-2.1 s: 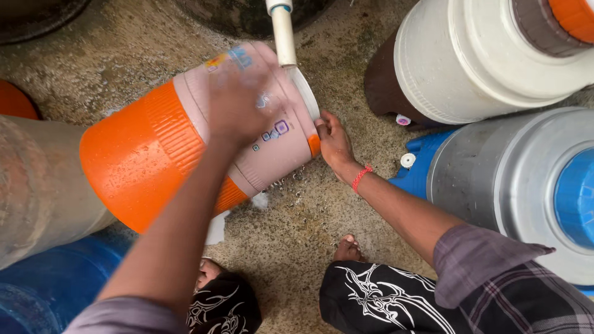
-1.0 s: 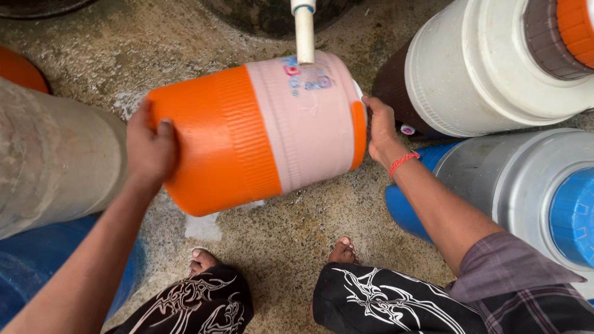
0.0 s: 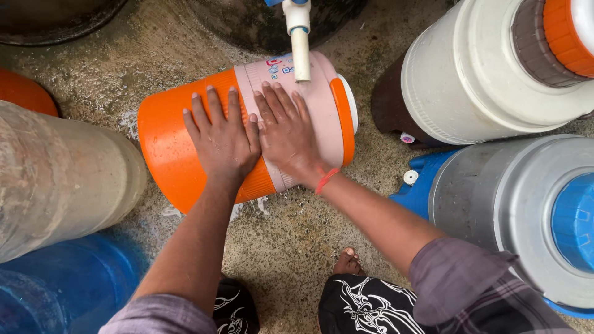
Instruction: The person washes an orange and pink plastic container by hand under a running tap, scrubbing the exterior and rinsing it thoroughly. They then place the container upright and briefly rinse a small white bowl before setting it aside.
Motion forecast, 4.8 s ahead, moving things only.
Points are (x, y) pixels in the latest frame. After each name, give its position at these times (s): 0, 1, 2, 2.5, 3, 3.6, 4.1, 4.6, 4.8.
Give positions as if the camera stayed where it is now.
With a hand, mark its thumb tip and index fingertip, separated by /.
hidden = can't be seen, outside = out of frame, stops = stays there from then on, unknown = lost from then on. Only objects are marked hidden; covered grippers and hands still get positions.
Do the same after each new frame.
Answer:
orange and pink plastic water jug: (246, 130) (245, 130) (240, 133) (236, 132) (231, 148) (238, 140) (236, 145) (233, 138) (230, 136)
left hand: (253, 116)/(230, 88) (251, 113)/(228, 86) (249, 123)/(226, 95) (170, 159)/(171, 166) (133, 143)/(137, 159) (266, 147)/(241, 111) (279, 148)/(251, 115) (264, 137)/(245, 103) (271, 138)/(254, 108)
right hand: (254, 124)/(253, 88) (266, 153)/(266, 111) (311, 119)/(361, 79) (317, 119)/(339, 101) (320, 130)/(334, 105) (263, 151)/(263, 113) (305, 100)/(326, 76) (298, 109)/(302, 80) (299, 110)/(307, 81)

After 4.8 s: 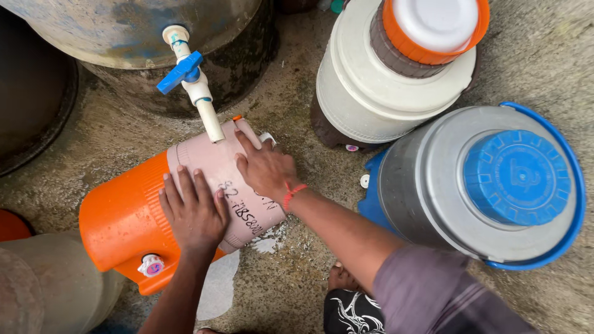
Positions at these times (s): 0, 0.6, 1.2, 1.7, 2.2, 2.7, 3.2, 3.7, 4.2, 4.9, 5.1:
orange and pink plastic water jug: (182, 202) (181, 205) (188, 204) (186, 203) (187, 204) (184, 196) (181, 187) (182, 188) (188, 193) (195, 199) (190, 199)
left hand: (220, 191)/(196, 171) (212, 158)/(194, 144) (206, 162)/(200, 154) (198, 162)/(185, 153) (217, 162)/(206, 144) (207, 144)/(196, 128) (235, 178)/(227, 158) (203, 153)/(182, 138) (92, 217)/(116, 210) (132, 185)/(78, 200) (136, 180)/(109, 175)
right hand: (239, 158)/(240, 131) (232, 166)/(239, 141) (222, 165)/(214, 143) (207, 159)/(221, 133) (222, 149)/(234, 140) (246, 198)/(232, 169) (239, 162)/(232, 140) (240, 175)/(242, 146) (275, 139)/(282, 145) (261, 122)/(270, 112) (209, 172)/(228, 164)

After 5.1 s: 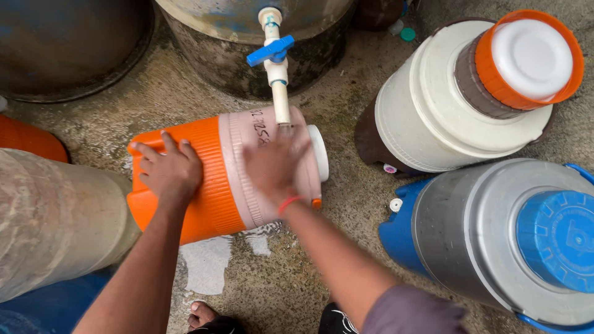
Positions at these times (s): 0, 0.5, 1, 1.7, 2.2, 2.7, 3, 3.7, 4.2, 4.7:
orange and pink plastic water jug: (226, 174) (224, 175) (225, 174) (224, 172) (225, 176) (242, 188) (239, 190) (241, 189) (248, 191) (247, 184)
left hand: (184, 142)/(160, 131) (186, 149)/(163, 137) (187, 146)/(162, 136) (183, 145)/(162, 135) (127, 153)/(99, 162) (149, 144)/(148, 166) (153, 150)/(117, 170) (174, 146)/(172, 167) (197, 153)/(179, 170) (192, 161)/(153, 150)
right hand: (252, 155)/(269, 153) (286, 132)/(308, 116) (272, 133)/(268, 111) (195, 197)/(201, 155) (308, 143)/(311, 149) (331, 170)/(321, 199) (327, 144)/(336, 148) (291, 151)/(299, 159) (327, 125)/(332, 133) (310, 166)/(321, 170)

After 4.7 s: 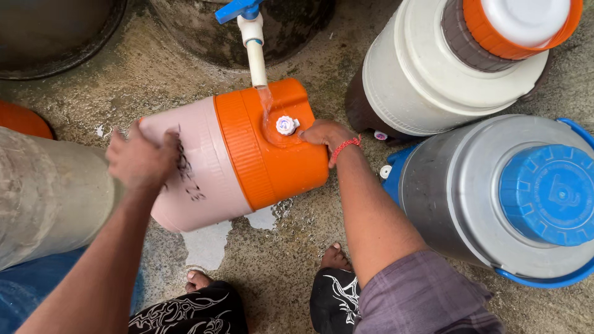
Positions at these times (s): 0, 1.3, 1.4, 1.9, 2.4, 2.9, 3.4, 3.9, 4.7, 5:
orange and pink plastic water jug: (234, 154) (225, 146) (227, 146) (229, 154) (228, 152) (223, 150) (226, 149) (227, 148) stops
left hand: (175, 131)/(134, 121) (214, 130)/(187, 111) (216, 133)/(190, 113) (220, 146)/(193, 125) (219, 144)/(192, 123) (211, 139)/(185, 119) (211, 136)/(184, 116) (210, 134)/(184, 116) (208, 124)/(183, 107) (209, 123)/(183, 108)
right hand: (298, 134)/(310, 139) (273, 119)/(289, 115) (275, 123)/(292, 115) (281, 134)/(296, 124) (281, 132)/(295, 121) (279, 133)/(284, 113) (279, 132)/(274, 129) (294, 112)/(303, 117) (297, 126)/(279, 113) (298, 117)/(293, 107)

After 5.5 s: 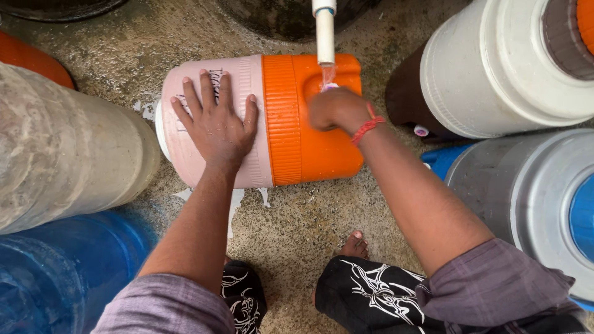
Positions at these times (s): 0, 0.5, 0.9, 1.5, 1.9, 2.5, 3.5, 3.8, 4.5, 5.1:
orange and pink plastic water jug: (262, 121) (261, 122) (261, 119) (260, 119) (261, 121) (263, 124) (266, 120) (267, 121) (269, 122) (270, 151)
left hand: (251, 98)/(224, 76) (249, 104)/(222, 80) (249, 98)/(224, 76) (251, 92)/(224, 70) (326, 93)/(314, 67) (300, 92)/(281, 72) (301, 91)/(290, 76) (299, 86)/(284, 72) (293, 87)/(286, 75) (348, 96)/(326, 89)
right hand: (325, 116)/(324, 120) (309, 100)/(308, 101) (324, 86)/(332, 94) (289, 116)/(316, 110) (306, 130)/(315, 101) (324, 106)/(335, 94) (328, 156)/(334, 138) (363, 131)/(362, 123) (342, 111)/(349, 95) (342, 202)/(358, 185)

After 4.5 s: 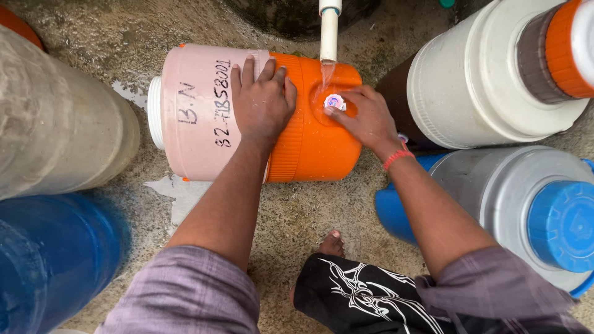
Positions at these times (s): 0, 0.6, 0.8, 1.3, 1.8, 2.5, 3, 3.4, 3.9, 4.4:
orange and pink plastic water jug: (259, 115) (255, 145) (251, 139) (245, 138) (247, 135) (244, 134) (244, 137) (241, 134) (247, 133) (256, 134)
left hand: (287, 83)/(280, 71) (338, 99)/(316, 90) (354, 107)/(331, 84) (304, 81)/(276, 74) (314, 75)/(288, 81) (300, 73)/(276, 85) (370, 121)/(357, 88) (315, 87)/(288, 76) (306, 100)/(290, 73) (277, 173)/(262, 136)
right hand: (332, 112)/(339, 98) (322, 201)/(339, 185) (319, 187)/(336, 169) (317, 186)/(335, 161) (315, 176)/(337, 147) (312, 177)/(331, 147) (311, 179)/(323, 173) (308, 179)/(324, 160) (306, 176)/(320, 166) (325, 180)/(324, 161)

